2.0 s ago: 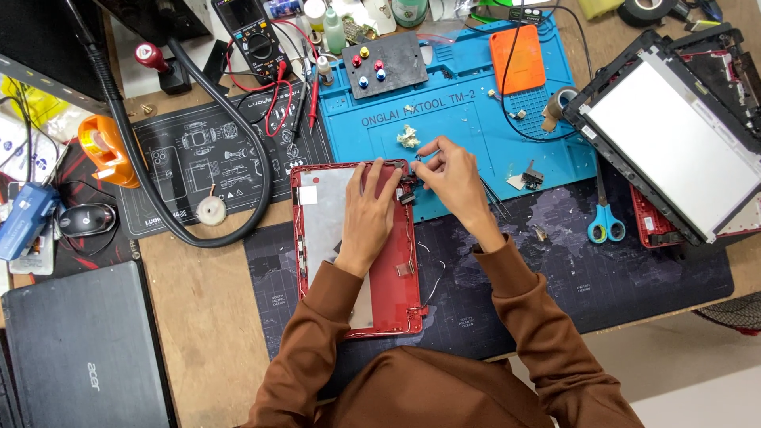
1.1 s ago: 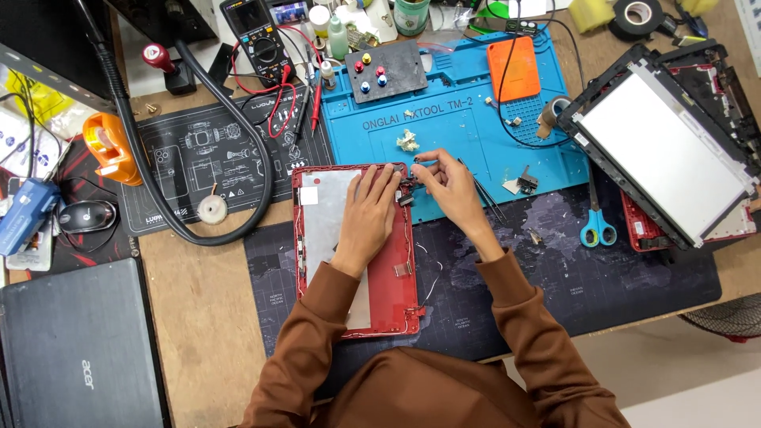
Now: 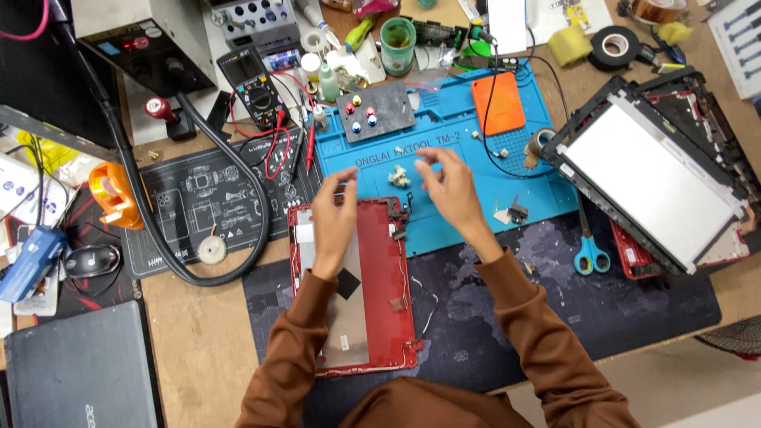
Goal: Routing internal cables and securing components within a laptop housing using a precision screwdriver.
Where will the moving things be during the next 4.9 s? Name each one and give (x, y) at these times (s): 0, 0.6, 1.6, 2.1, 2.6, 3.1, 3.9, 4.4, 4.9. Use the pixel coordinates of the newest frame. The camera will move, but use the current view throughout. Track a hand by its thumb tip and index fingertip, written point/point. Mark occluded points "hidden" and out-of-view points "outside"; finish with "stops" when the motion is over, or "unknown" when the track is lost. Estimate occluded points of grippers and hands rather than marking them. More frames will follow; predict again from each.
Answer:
dark holder plate with colored knobs: (376, 113) (376, 109) (449, 157) stops
black and blue precision screwdriver: hidden hidden hidden hidden hidden hidden (264, 11) (264, 9) outside
left hand: (353, 182)/(358, 168) (345, 137)/(338, 130) (419, 167)/(414, 163) (415, 172)/(412, 158) (338, 166)/(341, 149) (330, 161)/(296, 118) (334, 163)/(299, 115) stops
right hand: (418, 165)/(416, 155) (410, 116)/(413, 103) (486, 175)/(489, 157) (484, 179)/(491, 161) (429, 175)/(432, 158) (381, 105)/(375, 94) (268, 21)/outside (275, 4)/(263, 6) outside

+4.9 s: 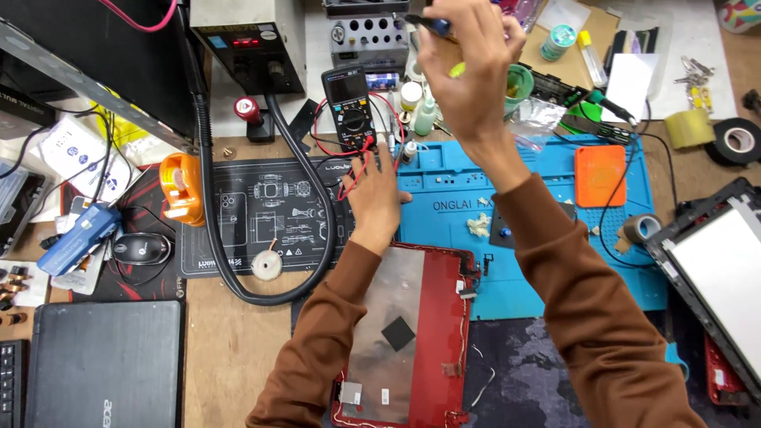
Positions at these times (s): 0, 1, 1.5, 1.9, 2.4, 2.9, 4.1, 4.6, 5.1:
black and blue precision screwdriver: (428, 23) (561, 248) (569, 244) (562, 247) (571, 283) (553, 312) (596, 296) (531, 266) (509, 258)
left hand: (410, 197)/(380, 144) (466, 183)/(466, 183) (475, 175)/(479, 177) (484, 177)/(481, 181) (445, 237)/(446, 242) (428, 258)/(433, 256) (450, 280)/(468, 266) (446, 288)/(464, 269) (446, 290)/(465, 269)
right hand: (423, 29)/(426, 17) (556, 247)/(556, 240) (562, 244)/(564, 238) (557, 248)/(560, 240) (578, 286)/(595, 281) (569, 317)/(585, 312) (611, 296)/(708, 300) (531, 267)/(561, 253) (507, 261)/(526, 247)

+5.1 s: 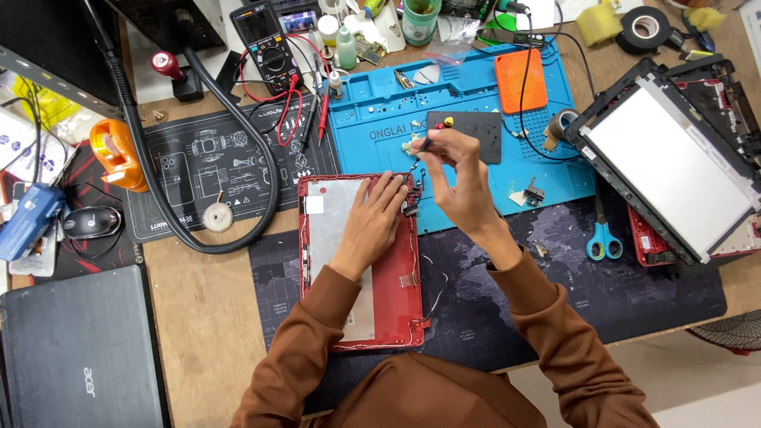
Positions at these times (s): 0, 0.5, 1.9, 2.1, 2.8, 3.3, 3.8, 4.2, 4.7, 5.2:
black and blue precision screwdriver: (421, 147) (420, 140) (429, 139) (458, 144) (485, 161) (504, 154) (495, 160) (488, 167) (531, 185) (460, 227)
left hand: (394, 213)/(408, 189) (394, 213)/(408, 189) (393, 212)/(407, 188) (391, 212)/(407, 190) (396, 128)/(401, 127) (392, 102)/(399, 102) (395, 103)/(397, 103) (393, 130)/(396, 131) (395, 172)/(394, 171) (371, 162)/(368, 159)
right hand: (422, 153)/(431, 130) (421, 140)/(428, 125) (425, 141)/(438, 122) (459, 138)/(488, 116) (485, 160)/(512, 147) (504, 156)/(534, 142) (492, 162)/(520, 150) (485, 166)/(521, 153) (522, 187)/(565, 168) (439, 232)/(436, 239)

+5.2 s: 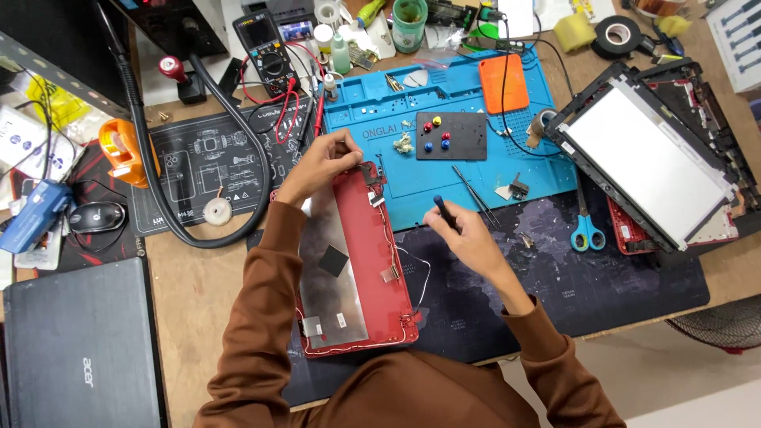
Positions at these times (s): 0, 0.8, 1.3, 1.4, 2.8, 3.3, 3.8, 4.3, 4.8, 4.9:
red laptop lid housing: (346, 259) (324, 235) (336, 231) (344, 230) (360, 233) stops
black and blue precision screwdriver: (447, 215) (449, 248) (446, 191) (443, 174) (547, 178) (544, 187) (535, 181) (533, 168) (547, 168) (548, 166)
small metal laptop hinge: (518, 188) (518, 188) (518, 188) (518, 188) (518, 188) (518, 188) (517, 193) (521, 180) (527, 169) (527, 168)
left hand: (363, 157)/(361, 155) (308, 112)/(309, 110) (224, 159)/(223, 159) (226, 183)/(228, 182) (449, 186)/(444, 192) (455, 191)/(455, 186) (462, 192)/(462, 189) (459, 191)/(461, 187) (474, 192)/(475, 189) (485, 191)/(486, 187)
right hand: (427, 220)/(425, 227) (421, 272)/(415, 249) (405, 206)/(417, 188) (404, 186)/(415, 170) (522, 181)/(526, 177) (520, 202)/(529, 184) (513, 208)/(521, 194) (505, 184)/(513, 181) (531, 182)/(534, 174) (529, 180)/(533, 171)

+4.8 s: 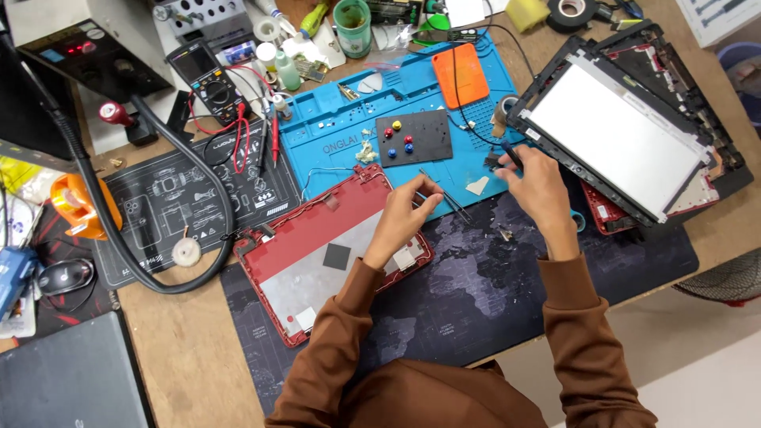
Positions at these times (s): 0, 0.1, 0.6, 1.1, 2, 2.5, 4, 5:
black and blue precision screwdriver: (514, 158) (514, 156) (507, 155) (444, 189) (390, 208) (394, 212) (401, 204) (365, 158)
small metal laptop hinge: (493, 162) (494, 161) (493, 166) (414, 203) (370, 227) (371, 237) (369, 222) (362, 172)
left hand: (440, 196)/(442, 192) (451, 193)/(452, 189) (447, 193)/(447, 189) (412, 210)/(411, 205) (363, 234)/(357, 235) (364, 239)/(362, 237) (366, 231)/(366, 233) (361, 225)/(361, 223)
right hand: (500, 174)/(501, 166) (497, 173)/(500, 163) (487, 177)/(499, 170) (415, 215)/(418, 209) (372, 239)/(376, 229) (374, 245)/(378, 236) (374, 219)/(377, 212) (360, 159)/(359, 156)

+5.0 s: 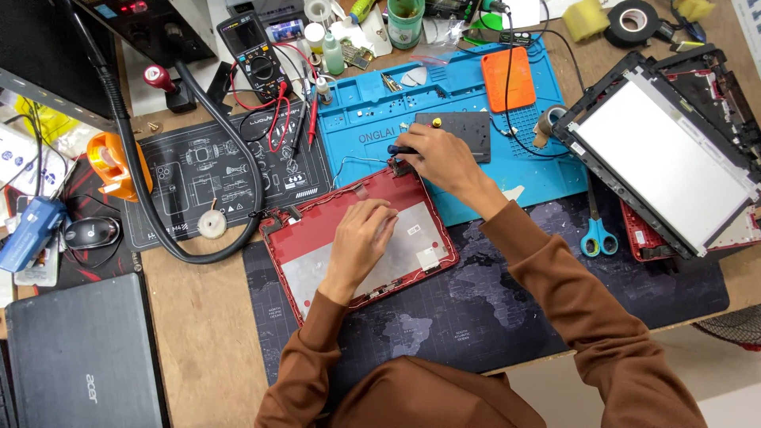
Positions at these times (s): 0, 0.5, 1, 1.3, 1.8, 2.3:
black and blue precision screwdriver: (405, 151) (412, 128) (455, 168) (456, 181) (464, 180) (519, 157)
left hand: (393, 218)/(394, 217) (393, 214)/(392, 212) (371, 201)/(374, 196) (368, 201)/(371, 196) (372, 195)/(374, 192) (416, 193)/(409, 174)
right hand: (401, 152)/(400, 149) (402, 149)/(405, 126) (455, 166)/(455, 155) (467, 177)/(478, 167) (478, 176)/(489, 170) (540, 154)/(558, 143)

